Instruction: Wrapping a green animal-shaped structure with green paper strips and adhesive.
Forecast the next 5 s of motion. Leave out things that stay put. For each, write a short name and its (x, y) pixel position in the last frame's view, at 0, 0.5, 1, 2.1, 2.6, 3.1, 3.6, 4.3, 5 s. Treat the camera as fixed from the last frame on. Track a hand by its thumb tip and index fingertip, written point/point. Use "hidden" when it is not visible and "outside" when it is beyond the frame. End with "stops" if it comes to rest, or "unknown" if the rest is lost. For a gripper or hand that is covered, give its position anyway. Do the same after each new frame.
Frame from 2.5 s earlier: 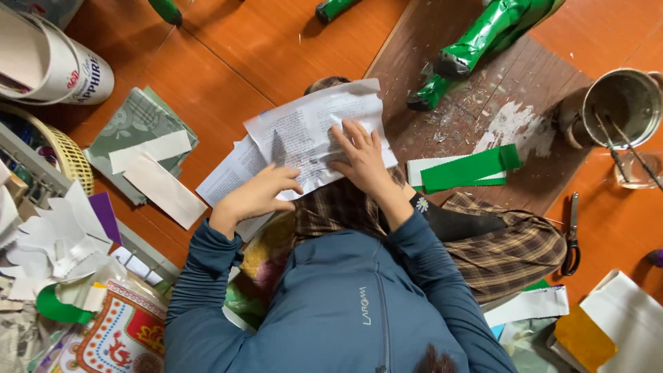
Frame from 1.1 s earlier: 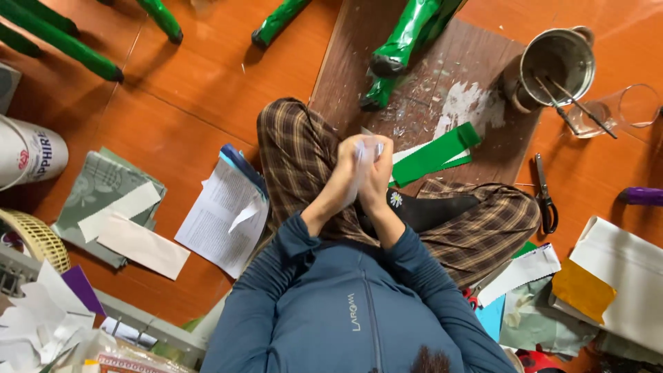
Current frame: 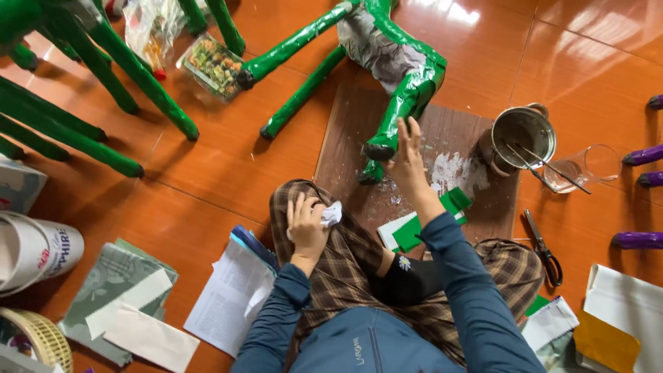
green paper animal figure: (381, 47) (386, 54) (377, 135) (375, 131) (371, 132) (365, 129) (367, 126) (366, 118) (386, 156)
printed white paper sheet: (330, 214) (311, 192) (316, 195) (391, 188) hidden hidden hidden hidden hidden
left hand: (329, 210)/(323, 209) (310, 186)/(305, 177) (324, 213)/(306, 183) (389, 200)/(382, 189) (389, 179)/(389, 176) (391, 196)/(391, 193) (381, 177)/(398, 144) (389, 188)/(400, 148) (369, 167)/(376, 149)
right hand: (385, 155)/(400, 117) (421, 136)/(451, 107) (463, 246)/(472, 212) (460, 241)/(471, 209) (459, 242)/(469, 208) (450, 243)/(462, 208) (450, 244)/(460, 210) (459, 242)/(466, 208) (540, 216)/(523, 190)

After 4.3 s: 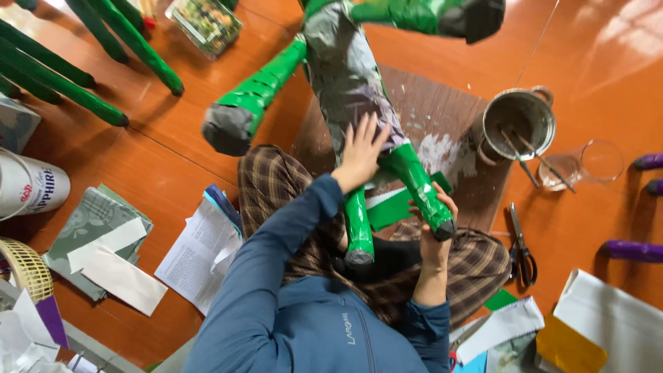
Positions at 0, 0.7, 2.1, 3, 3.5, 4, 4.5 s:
green paper animal figure: (352, 88) (325, 145) (349, 139) (366, 147) (358, 146) (388, 101) (373, 60)
left hand: (374, 166)/(388, 126) (327, 138)/(334, 119) (247, 70)/(236, 53) (312, 182)/(308, 186) (310, 181)/(310, 178) (323, 185)/(323, 183) (322, 182)/(324, 179)
right hand: (423, 229)/(439, 195) (513, 213)/(504, 183) (555, 212)/(542, 191) (556, 192)/(532, 197) (545, 195)/(525, 189) (506, 177)/(490, 183) (422, 131)/(426, 137)

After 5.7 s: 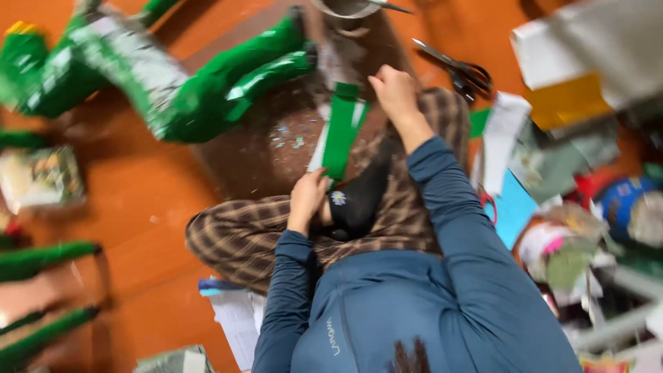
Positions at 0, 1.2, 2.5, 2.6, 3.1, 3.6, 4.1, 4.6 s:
black scissors: (456, 70) (456, 70) (475, 60) (478, 52) (359, 192) (311, 194) (314, 186) (319, 179)
long green paper strip: (340, 130) (344, 121) (368, 119) (354, 146) (292, 112) (297, 124) (316, 121) (323, 130)
left hand: (326, 181)/(325, 170) (343, 161)/(320, 147) (372, 87)/(370, 88) (354, 89)/(356, 92) (264, 135)/(259, 130) (267, 154)/(261, 153) (281, 152)/(275, 151) (296, 153)/(287, 148)
right hand: (371, 79)/(380, 82) (465, 84)/(462, 81) (480, 88)/(488, 55) (483, 78)/(487, 49) (385, 213)/(356, 178) (318, 219)/(306, 184) (319, 208)/(312, 183) (322, 189)/(323, 188)

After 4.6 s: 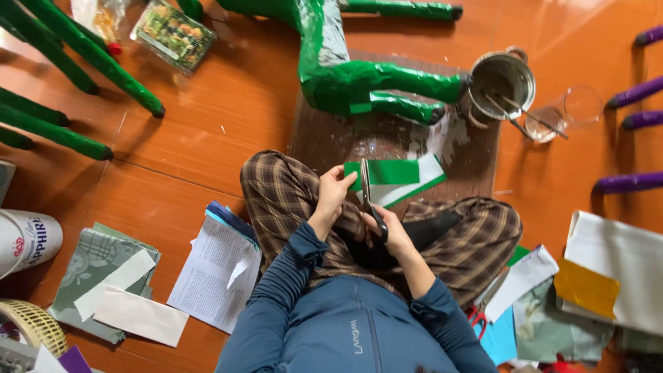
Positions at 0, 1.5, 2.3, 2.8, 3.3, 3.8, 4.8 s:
black scissors: (370, 205) (483, 164) stops
long green paper strip: (394, 172) (383, 160) stops
small green paper piece with white back: (352, 174) (342, 161) (342, 165) (350, 154) (352, 155) (351, 157) (349, 161)
thin glue brush: (508, 116) (498, 86) (468, 122) (379, 174) (367, 178) (373, 175) (369, 189)
left hand: (358, 173)/(353, 164) (344, 161)/(345, 154) (343, 162)/(342, 152) (351, 153)/(349, 141) (346, 160)/(347, 146) (346, 158)/(347, 142) (342, 161)/(344, 149)
right hand: (362, 214)/(361, 214) (502, 130)/(508, 113) (470, 133)/(461, 131) (404, 206)/(396, 192) (395, 209)/(383, 194) (402, 210)/(391, 193) (399, 224)/(386, 205)

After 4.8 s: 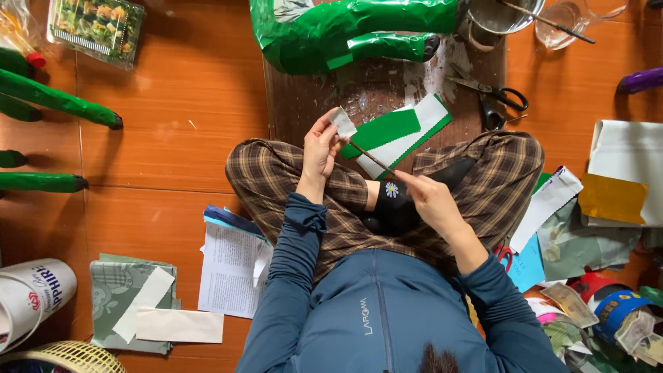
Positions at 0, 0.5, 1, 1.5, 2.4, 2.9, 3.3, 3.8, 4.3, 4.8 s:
green paper animal figure: (285, 19) (285, 19) (285, 19) (285, 19) (256, 45) (264, 38) stops
small green paper piece with white back: (342, 123) (347, 122) (374, 145) (450, 111) (399, 69) outside outside outside outside outside
thin glue brush: (373, 159) (501, 72) (521, 14) stops
left hand: (334, 125)/(333, 110) (341, 121)/(341, 106) (371, 141)/(379, 113) (402, 12)/(398, 10) (390, 132)/(380, 121) (226, 51)/(223, 31) outside outside stops
right hand: (412, 188)/(395, 172) (511, 105)/(508, 89) (401, 143)/(393, 112) (465, 110)/(459, 111) (420, 58)/(420, 63) outside outside outside outside (276, 2)/outside

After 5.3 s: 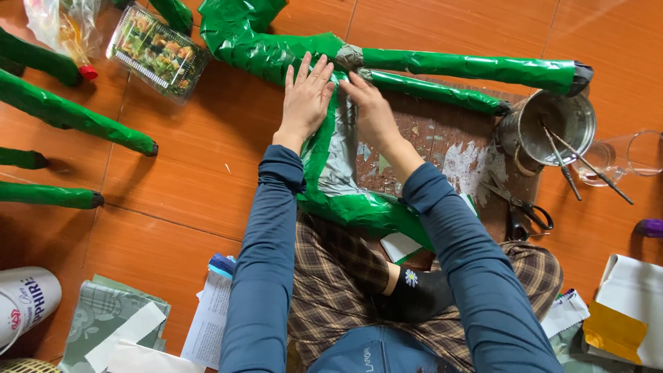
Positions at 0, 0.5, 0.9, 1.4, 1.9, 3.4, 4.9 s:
thin glue brush: (561, 164) (561, 164) (561, 164) (561, 164) (561, 164) (578, 147) (420, 193)
left hand: (335, 84)/(333, 63) (335, 90)/(332, 66) (334, 90)/(332, 67) (318, 89)/(328, 66) (331, 198)/(333, 181) (372, 224)/(365, 198) (380, 223)/(372, 196)
right hand: (354, 106)/(340, 81) (371, 80)/(357, 58) (358, 66)/(362, 51) (361, 106)/(348, 79) (414, 194)/(410, 188) (567, 156)/(570, 137) (464, 189)/(459, 183)

